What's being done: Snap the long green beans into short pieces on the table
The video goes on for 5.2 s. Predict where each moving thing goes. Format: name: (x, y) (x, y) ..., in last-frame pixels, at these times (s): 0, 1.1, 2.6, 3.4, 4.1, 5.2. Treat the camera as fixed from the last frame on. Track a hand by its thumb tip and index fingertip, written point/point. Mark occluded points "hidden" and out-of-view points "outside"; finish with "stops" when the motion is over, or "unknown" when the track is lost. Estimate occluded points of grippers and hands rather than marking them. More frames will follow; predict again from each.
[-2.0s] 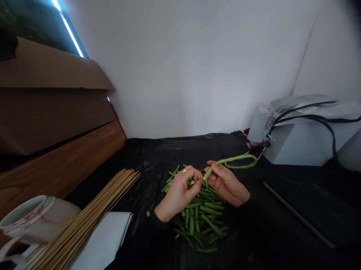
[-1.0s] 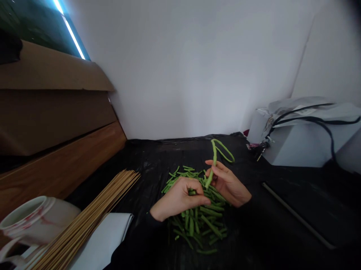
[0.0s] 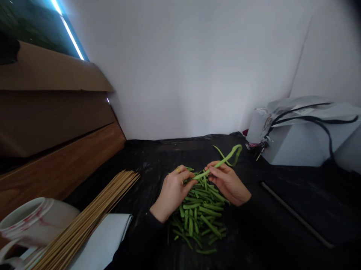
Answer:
long green bean: (227, 158) (229, 163) (233, 171) (233, 171) (210, 156) (211, 155)
left hand: (196, 180)/(196, 180) (195, 174)/(194, 177) (173, 159)/(178, 164) (192, 173)/(193, 175) (195, 179)/(199, 181) (175, 209)/(180, 209)
right hand: (210, 168)/(210, 166) (209, 170)/(208, 168) (210, 168)/(209, 167) (208, 171)/(208, 168) (207, 171)/(199, 173) (206, 172)/(203, 173)

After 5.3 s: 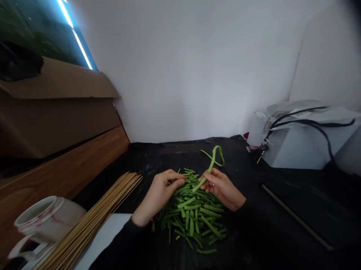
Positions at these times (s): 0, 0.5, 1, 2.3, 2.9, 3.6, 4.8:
long green bean: (214, 156) (217, 160) (219, 164) (221, 173) (219, 170) (205, 162) (207, 166)
handful of short bean pieces: hidden hidden hidden (179, 173) (183, 180) (170, 172) (186, 188)
left hand: (185, 182)/(189, 183) (201, 186)/(201, 183) (196, 182)/(197, 181) (176, 165)/(178, 164) (195, 179)/(195, 183) (180, 170)/(181, 173) (198, 188)/(199, 187)

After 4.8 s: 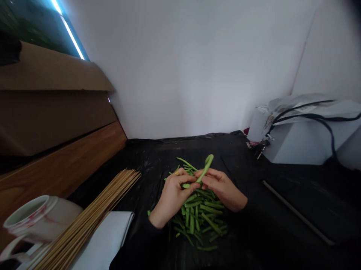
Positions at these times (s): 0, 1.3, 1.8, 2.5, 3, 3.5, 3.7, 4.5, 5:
long green bean: (208, 163) (213, 165) (215, 163) (210, 166) (210, 166) (206, 167) (199, 168) (186, 162) (200, 168)
handful of short bean pieces: (186, 185) (164, 169) (178, 180) (184, 186) (183, 184) (182, 183) (180, 182) (179, 181) (187, 191)
left hand: (199, 185)/(200, 183) (163, 160)/(165, 163) (196, 180)/(194, 178) (195, 180)/(199, 181) (192, 178)/(196, 178) (192, 177)/(194, 178) (195, 178)/(195, 175) (187, 174)/(186, 181) (199, 187)/(198, 186)
right hand: (202, 177)/(198, 176) (209, 169)/(206, 170) (210, 169)/(207, 169) (207, 174)/(201, 170) (205, 179)/(200, 174) (200, 191)/(193, 187) (198, 186)/(195, 186) (220, 169)/(216, 171) (211, 164)/(205, 180)

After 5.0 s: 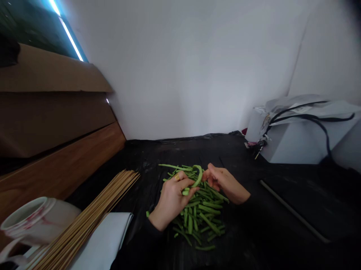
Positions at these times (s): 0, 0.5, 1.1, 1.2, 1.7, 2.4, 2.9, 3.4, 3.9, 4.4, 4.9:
long green bean: (199, 169) (170, 154) (251, 179) (251, 179) (251, 178) (238, 167) (224, 155) (224, 154) (225, 166) (233, 167) (200, 156)
handful of short bean pieces: (186, 191) (187, 191) (188, 192) (187, 192) (171, 175) (172, 177) (171, 178) (184, 188) (172, 175) (171, 178) (181, 180)
left hand: (197, 188)/(196, 186) (197, 188)/(197, 184) (194, 187)/(194, 186) (194, 186)/(193, 185) (174, 165)/(177, 171) (187, 174)/(182, 183) (185, 172)/(186, 184) (200, 196)/(197, 198) (180, 167)/(181, 172) (176, 168)/(176, 169) (196, 181)/(191, 179)
right hand: (208, 164)/(203, 181) (201, 176)/(200, 176) (205, 168)/(207, 172) (206, 167)/(207, 171) (201, 172)/(202, 180) (207, 169)/(207, 169) (207, 169)/(205, 173) (204, 172)/(204, 175) (204, 172)/(205, 176) (206, 172)/(209, 180) (199, 178)/(200, 186)

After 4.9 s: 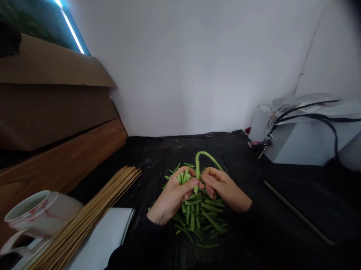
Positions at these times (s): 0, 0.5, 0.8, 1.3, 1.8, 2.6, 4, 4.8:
long green bean: (203, 154) (196, 146) (202, 150) (192, 137) (237, 182) (195, 193) (234, 165) (233, 164)
handful of short bean pieces: (184, 178) (182, 176) (185, 180) (171, 169) (188, 185) (189, 186) (158, 167) hidden
left hand: (199, 179)/(194, 177) (198, 174)/(191, 171) (201, 179)/(197, 175) (184, 170)/(184, 163) (201, 192)/(207, 189) (201, 188)/(200, 189) (168, 160)/(168, 161) (187, 173)/(190, 169)
right hand: (202, 176)/(203, 185) (198, 185)/(204, 193) (207, 175)/(210, 182) (221, 170)/(223, 176) (209, 172)/(203, 175) (207, 174)/(211, 176) (204, 175)/(203, 177) (199, 183)/(199, 184)

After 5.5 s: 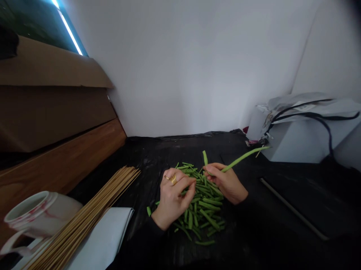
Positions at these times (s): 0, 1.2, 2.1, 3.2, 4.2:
long green bean: (234, 163) (234, 202) (232, 187) (194, 150) (213, 173)
handful of short bean pieces: hidden hidden hidden (176, 181) (184, 187)
left hand: (193, 184)/(197, 183) (195, 180)/(198, 179) stops
right hand: (206, 166)/(205, 169) (194, 191)/(195, 196) (196, 183)/(194, 183) (197, 180)/(199, 195) (191, 196)/(199, 206)

